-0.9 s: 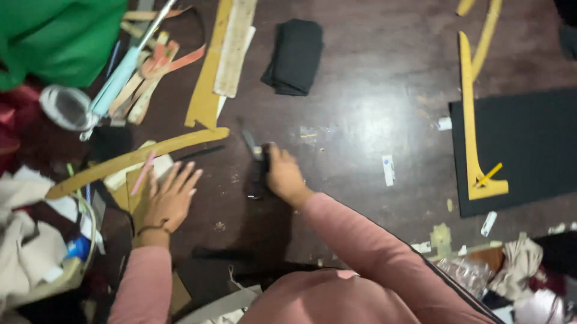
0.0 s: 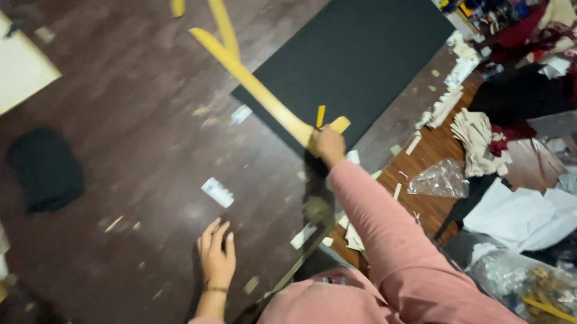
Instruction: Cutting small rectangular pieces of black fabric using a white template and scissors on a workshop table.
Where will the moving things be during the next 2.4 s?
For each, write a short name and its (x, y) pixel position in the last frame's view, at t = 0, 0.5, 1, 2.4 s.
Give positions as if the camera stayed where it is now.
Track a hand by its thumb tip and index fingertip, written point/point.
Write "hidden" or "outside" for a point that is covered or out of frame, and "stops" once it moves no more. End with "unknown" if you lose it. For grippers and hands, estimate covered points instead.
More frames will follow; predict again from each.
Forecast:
yellow L-shaped ruler: (266, 97) (305, 88) (312, 83) (274, 244)
yellow marking pencil: (320, 118) (339, 104) (344, 100) (317, 290)
long black fabric sheet: (352, 67) (352, 67) (352, 67) (237, 207)
left hand: (228, 234)/(227, 223) (283, 150)/(270, 147) (274, 152)/(273, 156) outside
right hand: (315, 134)/(322, 136) (313, 136)/(307, 126) (307, 151)/(312, 128) (295, 272)/(308, 260)

